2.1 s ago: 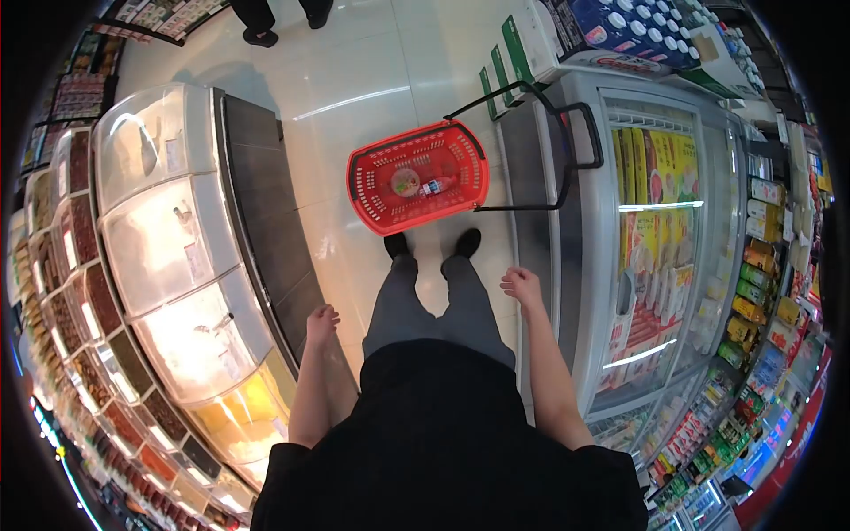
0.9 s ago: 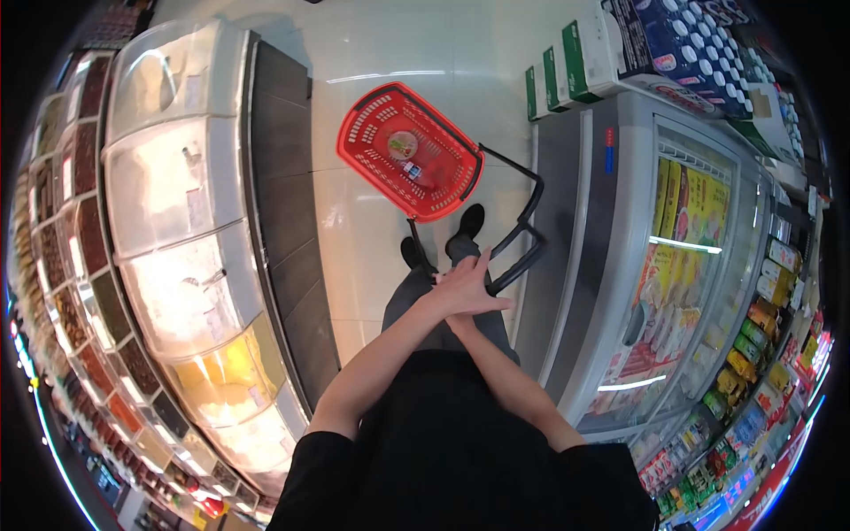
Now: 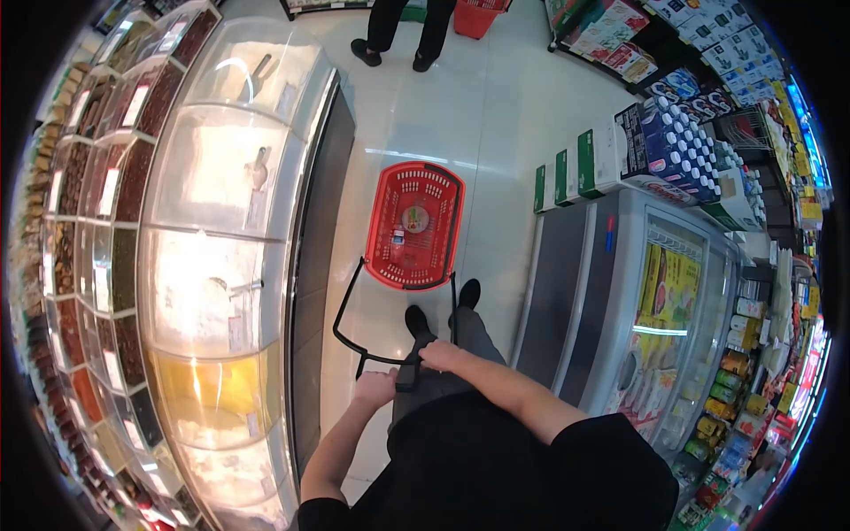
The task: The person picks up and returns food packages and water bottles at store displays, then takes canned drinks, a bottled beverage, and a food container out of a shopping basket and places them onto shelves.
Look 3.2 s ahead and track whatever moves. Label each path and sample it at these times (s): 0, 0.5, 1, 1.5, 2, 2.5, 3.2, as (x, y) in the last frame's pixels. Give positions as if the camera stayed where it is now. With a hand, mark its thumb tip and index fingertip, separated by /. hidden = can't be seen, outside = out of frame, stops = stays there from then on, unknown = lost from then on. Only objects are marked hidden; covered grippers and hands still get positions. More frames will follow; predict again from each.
red wheeled shopping basket: (414, 226) (445, 162) (479, 115) (486, 100) (528, 96) (582, 104) (631, 123)
round food container with green label: (414, 219) (452, 164) (491, 114) (494, 96) (534, 99) (590, 103) (649, 104)
small clear water bottle: (397, 240) (429, 171) (466, 117) (470, 90) (516, 81) (579, 86) (640, 89)
left hand: (390, 383)/(388, 379) (359, 254)/(357, 256) (390, 134)/(386, 127) (370, 74)/(367, 75) (439, 23)/(435, 25) (533, 24)/(529, 25) (624, 54)/(620, 55)
right hand: (424, 363)/(426, 357) (402, 264)/(411, 260) (558, 231)/(559, 237) (536, 192)/(530, 202) (498, 189)/(490, 197) (578, 131)/(570, 137) (619, 58)/(616, 68)

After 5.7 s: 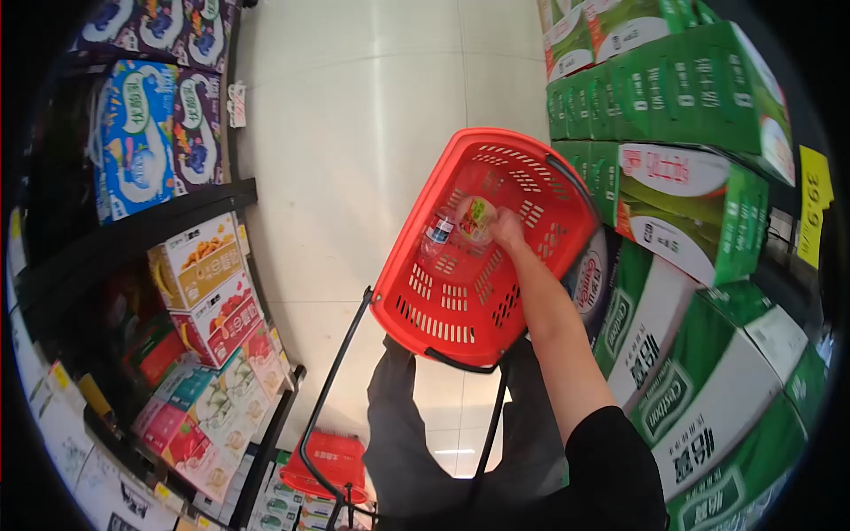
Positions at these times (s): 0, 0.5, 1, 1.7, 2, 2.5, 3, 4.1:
red wheeled shopping basket: (481, 248) (481, 248) (488, 248) (479, 175) (448, 74) (434, 26) (420, 33) (429, 27)
round food container with green label: (475, 219) outside hidden hidden hidden hidden hidden hidden
small clear water bottle: (440, 231) (440, 231) outside (673, 468) (742, 301) (716, 79) hidden hidden
left hand: outside outside outside outside/(588, 529) (627, 500)/(587, 481) (694, 367)/(622, 347) (648, 284)/(606, 254) (779, 183)/(737, 162)
right hand: (485, 218)/(492, 214) outside unknown

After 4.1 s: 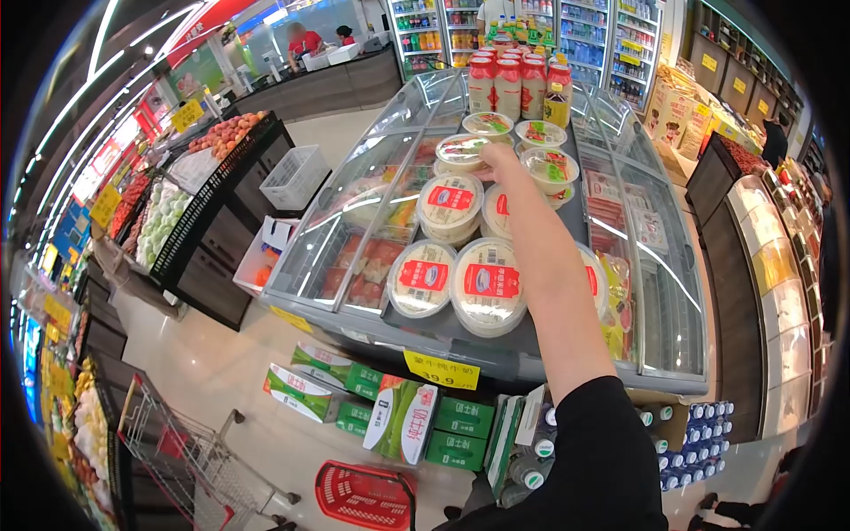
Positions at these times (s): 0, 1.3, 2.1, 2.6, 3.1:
red wheeled shopping basket: (365, 496) (362, 501) outside (361, 526) (371, 521)
small clear water bottle: hidden hidden outside (394, 510) (401, 516)
left hand: (407, 515)/(407, 516) outside outside outside outside
right hand: (481, 154)/(480, 150) (497, 165)/(507, 162) (356, 517)/(362, 513) (412, 511)/(410, 507) (408, 507)/(408, 503)

